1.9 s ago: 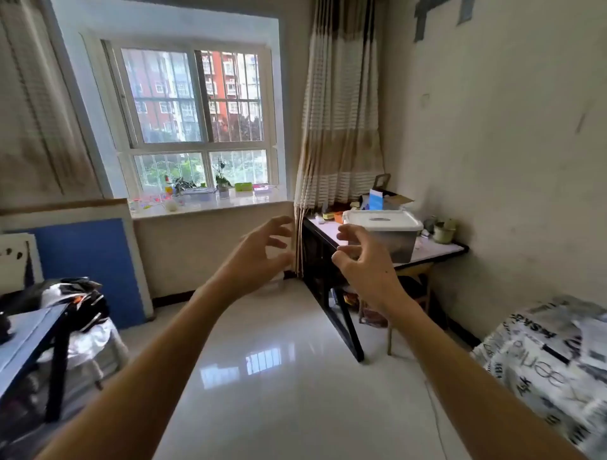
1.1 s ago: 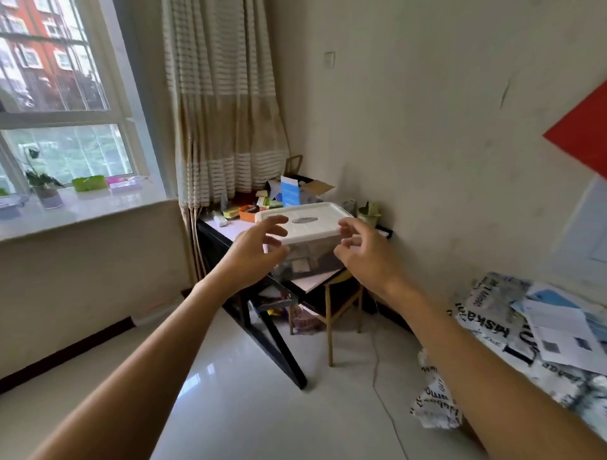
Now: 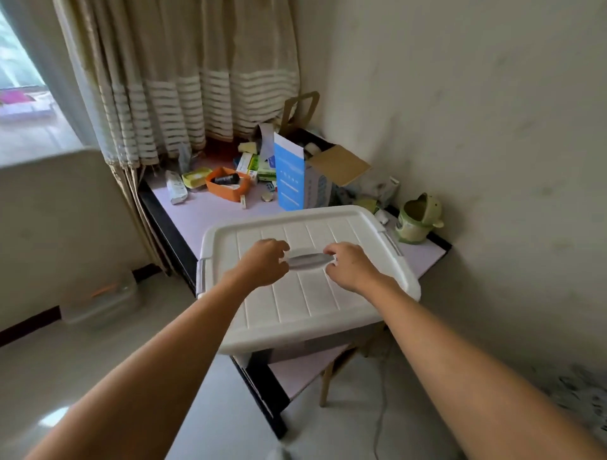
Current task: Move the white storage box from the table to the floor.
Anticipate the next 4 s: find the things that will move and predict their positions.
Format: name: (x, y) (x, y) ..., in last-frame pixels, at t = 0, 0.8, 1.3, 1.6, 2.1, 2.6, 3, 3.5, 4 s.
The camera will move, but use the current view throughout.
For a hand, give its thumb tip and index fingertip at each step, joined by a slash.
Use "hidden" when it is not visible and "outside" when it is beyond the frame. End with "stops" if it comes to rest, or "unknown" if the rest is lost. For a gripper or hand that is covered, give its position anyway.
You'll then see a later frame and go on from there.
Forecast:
large white-lidded storage box: (307, 275) (264, 286) outside hidden hidden hidden hidden hidden hidden
left hand: (286, 262)/(288, 248) (250, 276)/(242, 274) outside unknown
right hand: (331, 265)/(325, 256) (270, 269)/(264, 261) outside unknown

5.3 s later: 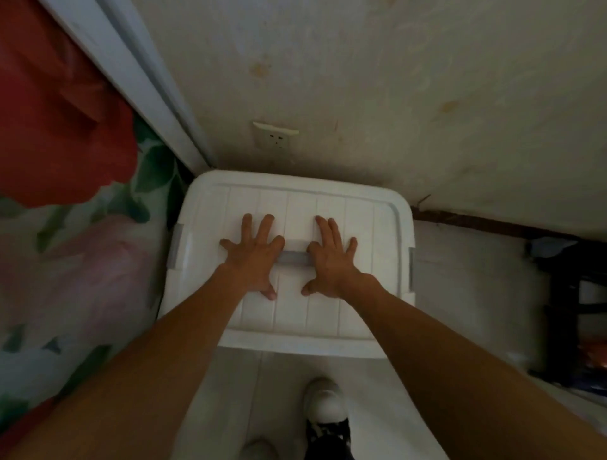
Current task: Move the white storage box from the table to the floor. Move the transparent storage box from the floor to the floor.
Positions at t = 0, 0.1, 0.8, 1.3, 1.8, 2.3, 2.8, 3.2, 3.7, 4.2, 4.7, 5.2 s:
large white-lidded storage box: (292, 263) (292, 254) (295, 243) (295, 243) hidden hidden hidden hidden hidden hidden hidden hidden
left hand: (274, 297)/(279, 240) (274, 287)/(278, 232) (280, 236)/(277, 181) unknown
right hand: (303, 289)/(309, 253) (303, 280)/(309, 246) (321, 234)/(329, 200) unknown

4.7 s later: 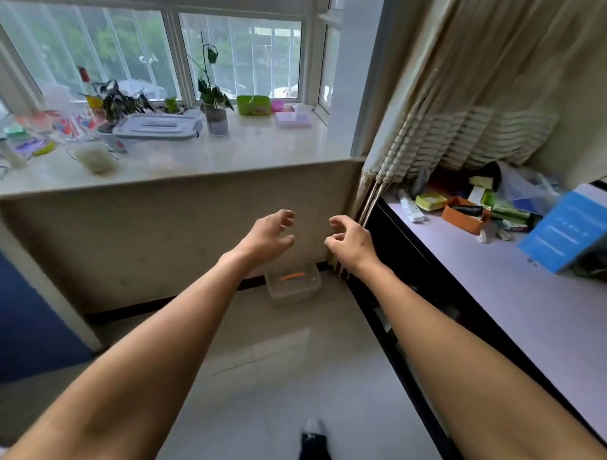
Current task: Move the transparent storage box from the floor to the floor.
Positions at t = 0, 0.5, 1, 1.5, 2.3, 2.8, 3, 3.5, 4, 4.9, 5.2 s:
transparent storage box with orange handle: (293, 282) (293, 282) (293, 282) (293, 284) (268, 233) (211, 226) (173, 256) outside hidden hidden hidden
left hand: (292, 237)/(294, 214) (293, 205)/(294, 196) (294, 239)/(289, 237) (286, 276)/(269, 274) (260, 225)/(236, 223) (208, 225)/(170, 235) (171, 259)/(117, 287) unknown
right hand: (328, 239)/(330, 222) (320, 201)/(320, 197) (310, 237)/(312, 236) (302, 277)/(314, 266) (278, 219)/(293, 207) (225, 204)/(229, 184) (189, 227)/(186, 199) outside unknown

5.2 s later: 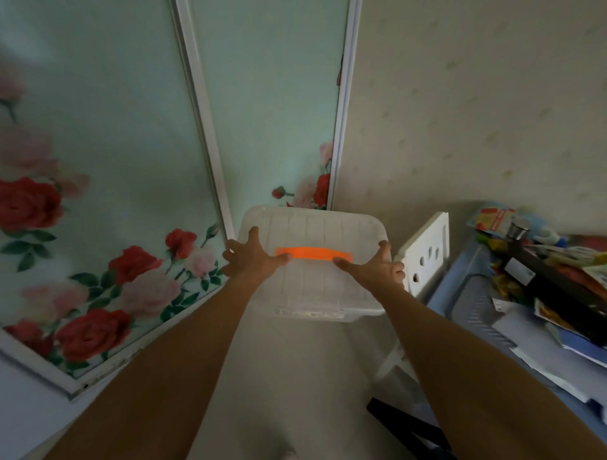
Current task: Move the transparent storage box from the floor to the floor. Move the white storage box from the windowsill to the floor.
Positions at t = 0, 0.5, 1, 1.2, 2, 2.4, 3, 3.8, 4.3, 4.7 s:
transparent storage box with orange handle: (313, 261) (312, 177) (324, 149) (333, 149) (344, 193) (340, 208) (341, 208) (349, 182) hidden hidden
left hand: (292, 254)/(254, 230) (300, 179)/(278, 165) (318, 155)/(305, 146) (327, 156)/(315, 147) (338, 194)/(331, 188) (334, 209)/(329, 202) (336, 209)/(331, 201) (361, 173)/(363, 170) (424, 137)/(435, 132) (480, 156)/(506, 149)
right hand: (335, 258)/(383, 242) (326, 182)/(363, 180) (335, 156)/(364, 159) (343, 157)/(369, 160) (350, 198)/(367, 203) (346, 213)/(362, 218) (346, 215)/(363, 217) (373, 176)/(381, 177) (437, 138)/(451, 137) (488, 176)/(510, 174)

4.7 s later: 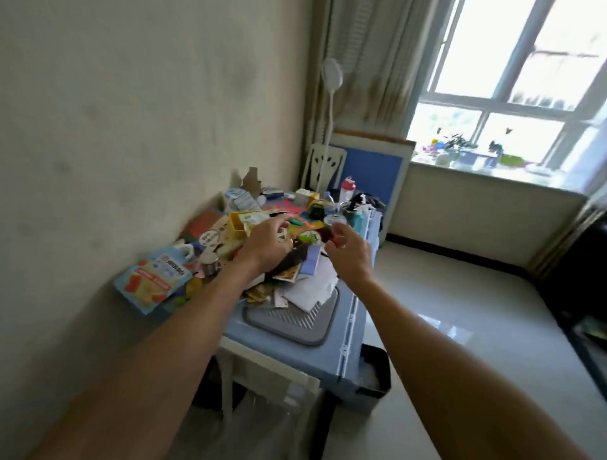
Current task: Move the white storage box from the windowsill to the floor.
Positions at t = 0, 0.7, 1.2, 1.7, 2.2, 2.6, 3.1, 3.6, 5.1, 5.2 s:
small white storage box with gray handle: (479, 157) (479, 157) (479, 157) (479, 157) (479, 157) (479, 157) (479, 157) (478, 154) (454, 152) (456, 155)
left hand: (290, 240)/(292, 216) (534, 233)/(537, 215) (545, 198)/(546, 186) (547, 172)/(546, 163) (526, 156)/(524, 149) (512, 146)/(510, 141) (494, 142)/(492, 139) (477, 146)/(471, 145) (465, 145)/(455, 146) (467, 148)/(460, 149)
right hand: (327, 244)/(329, 228) (572, 245)/(574, 232) (574, 205)/(576, 198) (565, 175)/(566, 171) (542, 160)/(542, 157) (526, 148)/(527, 146) (509, 147)/(509, 146) (492, 149)/(493, 150) (466, 143)/(460, 141) (467, 145)/(459, 143)

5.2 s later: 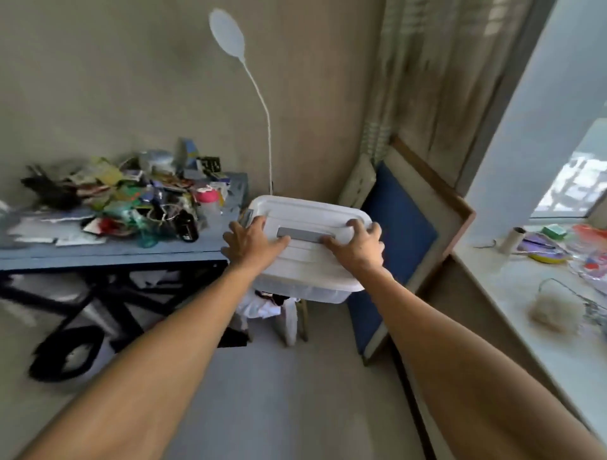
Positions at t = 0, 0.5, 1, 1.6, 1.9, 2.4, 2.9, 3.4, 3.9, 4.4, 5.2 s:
small white storage box with gray handle: (303, 247) (59, 263) outside outside outside outside outside outside outside outside outside
left hand: (289, 237)/(265, 225) (9, 260)/outside outside outside outside outside outside outside outside outside outside
right hand: (323, 236)/(345, 227) (59, 245)/(96, 227) outside outside outside outside outside outside outside outside outside

